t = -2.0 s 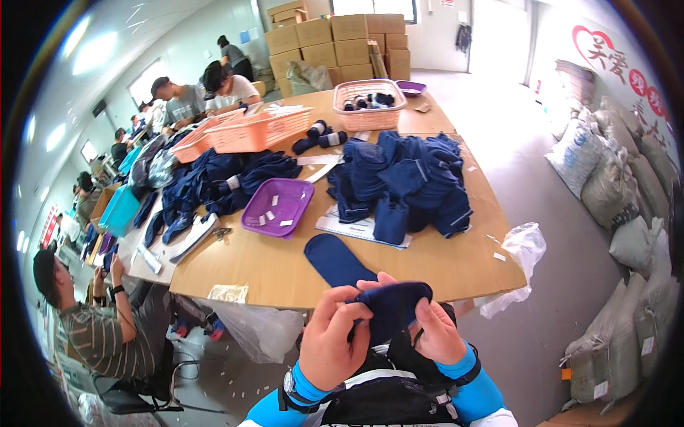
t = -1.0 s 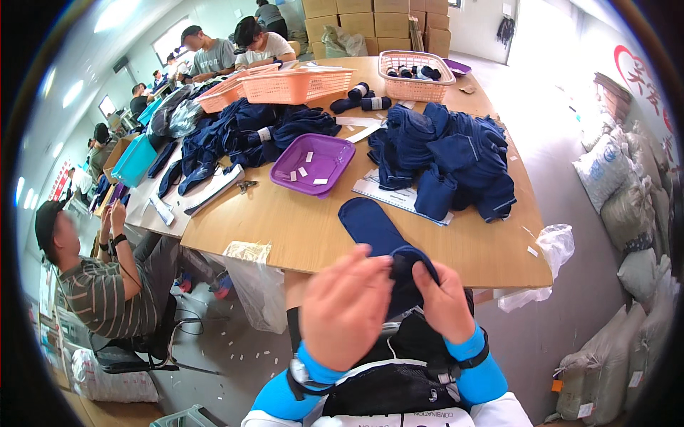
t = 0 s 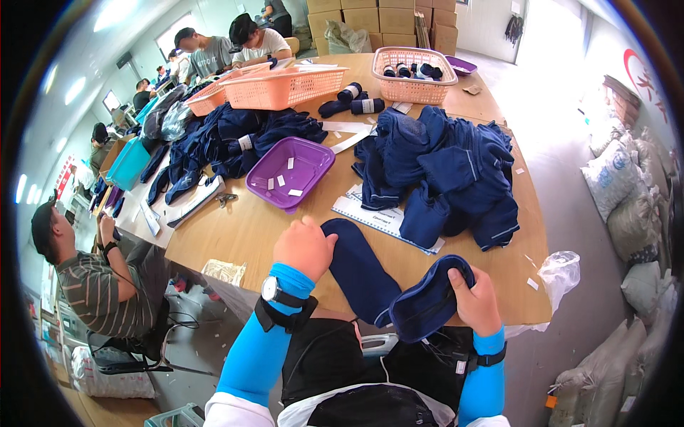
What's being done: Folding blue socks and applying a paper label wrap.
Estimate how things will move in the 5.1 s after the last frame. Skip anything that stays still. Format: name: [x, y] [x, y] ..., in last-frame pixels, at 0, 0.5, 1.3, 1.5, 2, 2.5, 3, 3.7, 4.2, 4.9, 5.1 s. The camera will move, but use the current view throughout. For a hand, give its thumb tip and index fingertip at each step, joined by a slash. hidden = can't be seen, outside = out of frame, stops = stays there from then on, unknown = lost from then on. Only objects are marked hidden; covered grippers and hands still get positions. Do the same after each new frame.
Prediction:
navy blue sock: [430, 299] [433, 300] [443, 302] [442, 302] [397, 287] [389, 283] [389, 283] [389, 274] [387, 273] [387, 286] [387, 280]
navy blue sock: [358, 271] [350, 187] [351, 256] [346, 254] [348, 272] [337, 241] [384, 285] [388, 297] [384, 288] hidden hidden
left hand: [328, 237]/[310, 233] [338, 199]/[320, 161] [342, 263]/[344, 232] [365, 296]/[364, 258] [354, 320]/[366, 282] [326, 267]/[333, 231] [384, 324]/[397, 294] [384, 329]/[393, 316] [380, 327]/[383, 308] [378, 304]/[376, 300] [376, 295]/[377, 288]
right hand: [449, 270]/[444, 271] [454, 272]/[445, 276] [461, 272]/[455, 280] [458, 273]/[455, 282] [401, 265]/[416, 225] [408, 336]/[408, 314] [407, 332]/[411, 314] [408, 332]/[408, 320] [397, 292]/[407, 303] [396, 311]/[404, 302] [397, 287]/[405, 290]

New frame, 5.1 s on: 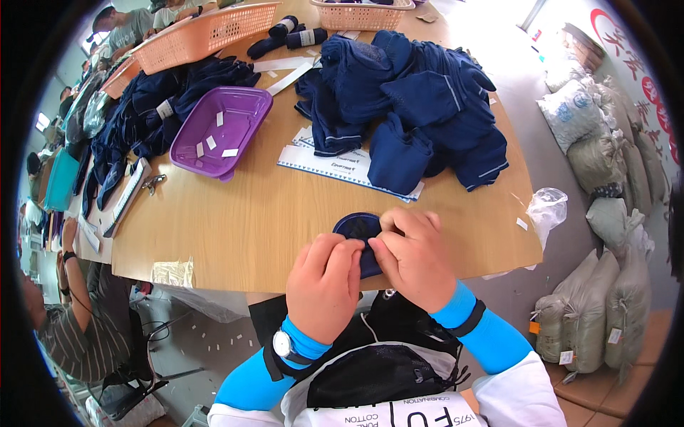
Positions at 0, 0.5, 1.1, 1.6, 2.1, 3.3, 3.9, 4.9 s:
navy blue sock: [361, 239] [364, 237] [375, 236] [376, 251] [389, 251] [462, 227] [555, 40] [496, 9]
white paper label with blue trim: hidden hidden hidden hidden hidden [377, 266] [572, 176] [496, 38]
left hand: [353, 261]/[353, 253] [362, 269]/[363, 244] [360, 252]/[361, 229] [360, 258]/[360, 244] [375, 249]/[374, 241] [378, 281]/[377, 276] [559, 182]/[520, 178] [515, 53]/[485, 48]
right hand: [375, 246]/[386, 248] [376, 224]/[383, 222] [372, 220]/[378, 219] [377, 259]/[379, 241] [384, 256]/[389, 239] [493, 205]/[472, 219] [615, 47]/[584, 44] [567, 9]/[550, 18]

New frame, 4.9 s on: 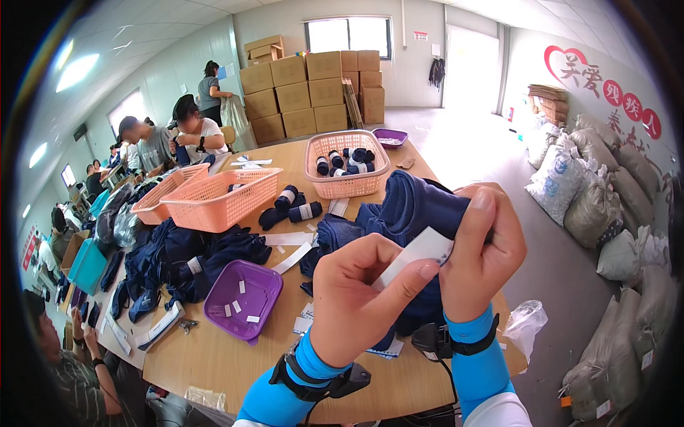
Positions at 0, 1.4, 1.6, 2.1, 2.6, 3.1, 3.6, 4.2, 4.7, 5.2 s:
navy blue sock: [425, 209] [432, 174] [432, 191] [364, 306] [363, 286] [362, 268] [381, 253] [405, 251] [385, 251] [413, 258]
white paper label with blue trim: [415, 258] [419, 227] [419, 240] [359, 200] [350, 189] [464, 259] [376, 296] [392, 289] [390, 276] [390, 273]
left hand: [428, 267]/[407, 269] [448, 321]/[396, 281] [386, 245]/[414, 320] [357, 236]/[364, 257] [348, 239]/[358, 252] [383, 300]/[383, 237] [377, 273]/[379, 228] [376, 273]/[389, 256] [377, 269]/[381, 243] [395, 296]/[392, 263]
right hand: [476, 191]/[465, 206] [458, 180]/[456, 183] [458, 200]/[462, 192] [374, 359]/[388, 282] [362, 323]/[381, 259] [373, 309]/[409, 230] [381, 280]/[391, 213] [389, 261]/[400, 223] [388, 274]/[394, 205] [378, 310]/[409, 235]

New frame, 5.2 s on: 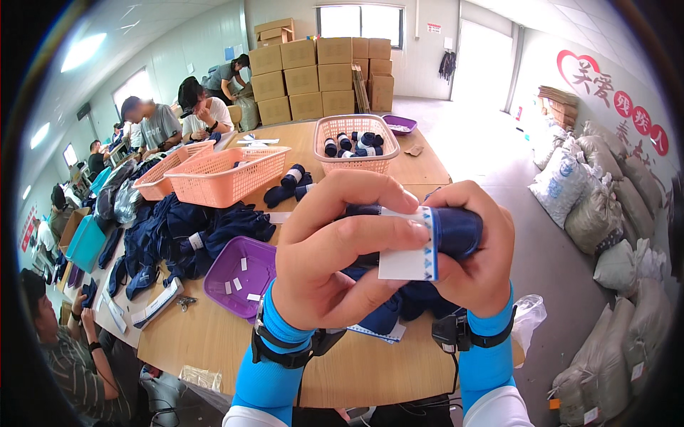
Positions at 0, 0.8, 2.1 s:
navy blue sock: [433, 232] [448, 259] [436, 267]
white paper label with blue trim: [409, 246] [426, 262] [410, 270]
left hand: [413, 269]/[413, 234] [420, 318]/[432, 261] [380, 253]/[390, 239]
right hand: [396, 283]/[427, 211] [390, 310]/[434, 223] [392, 308]/[418, 238]

